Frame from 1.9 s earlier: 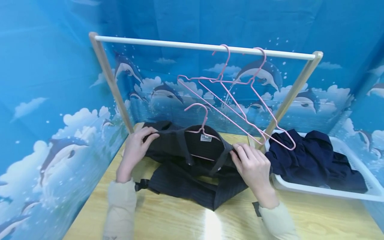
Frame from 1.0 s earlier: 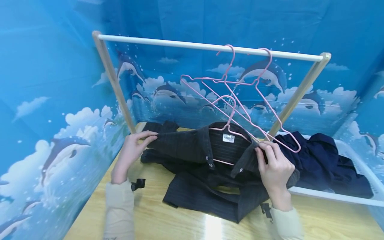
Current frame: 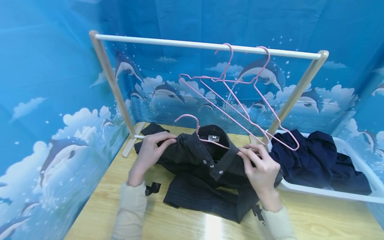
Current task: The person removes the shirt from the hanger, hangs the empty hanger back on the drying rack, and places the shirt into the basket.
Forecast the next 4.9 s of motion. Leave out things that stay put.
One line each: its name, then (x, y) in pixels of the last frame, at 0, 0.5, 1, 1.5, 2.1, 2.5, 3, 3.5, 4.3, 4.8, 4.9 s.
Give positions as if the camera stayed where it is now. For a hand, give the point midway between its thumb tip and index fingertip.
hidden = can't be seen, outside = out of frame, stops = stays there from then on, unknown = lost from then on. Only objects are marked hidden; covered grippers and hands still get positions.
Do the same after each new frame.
dark gray ribbed shirt: (204, 171) (204, 170) (201, 168) (199, 167) (201, 167) (200, 166) (200, 168) (202, 170) (195, 168) (196, 170) (197, 172)
pink wire hanger: (196, 148) (185, 142) (181, 136) (171, 139) (175, 140) (174, 136) (172, 139) (170, 147) (167, 143) (175, 146) (180, 148)
left hand: (175, 140) (166, 135) (162, 132) (150, 135) (152, 137) (154, 135) (151, 140) (146, 145) (144, 137) (152, 140) (157, 141)
right hand: (241, 150) (257, 142) (233, 153) (242, 149) (266, 143) (248, 144) (253, 146) (256, 149) (235, 162) (238, 157) (230, 154)

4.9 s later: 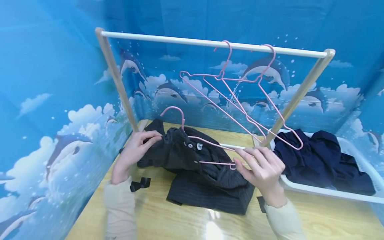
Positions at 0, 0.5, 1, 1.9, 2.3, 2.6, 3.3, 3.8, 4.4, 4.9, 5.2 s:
pink wire hanger: (184, 145) (197, 149) (217, 146) (278, 134) (237, 103) (209, 87) (203, 90) (202, 92) (198, 94) stops
left hand: (161, 138) (174, 139) (167, 133) (146, 128) (152, 129) (154, 130) (158, 131) (162, 131) (210, 157) (191, 151) (161, 143)
right hand: (235, 151) (216, 147) (242, 140) (312, 127) (262, 97) (229, 82) (216, 83) (214, 89) (206, 138) (217, 165) (224, 177)

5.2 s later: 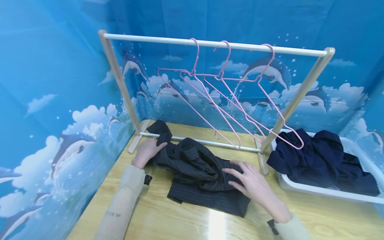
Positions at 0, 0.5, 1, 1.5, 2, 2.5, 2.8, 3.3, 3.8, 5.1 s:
dark gray ribbed shirt: (199, 175) (199, 173) (198, 175) (196, 172) (196, 170) (202, 173) (220, 167) (252, 169) (293, 173) (315, 160)
left hand: (162, 143) (184, 143) (199, 173) (188, 167) (191, 169) (196, 163) (213, 159) (243, 163) (283, 163) (299, 163)
right hand: (225, 177) (225, 187) (226, 187) (216, 180) (208, 172) (218, 165) (236, 161) (269, 169) (318, 172) (343, 170)

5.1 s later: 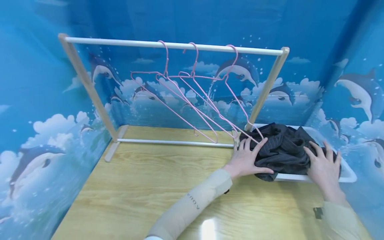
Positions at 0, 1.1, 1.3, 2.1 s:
left hand: (270, 155) (254, 146) (253, 147) (272, 160)
right hand: (308, 157) (300, 156) (299, 156) (297, 159)

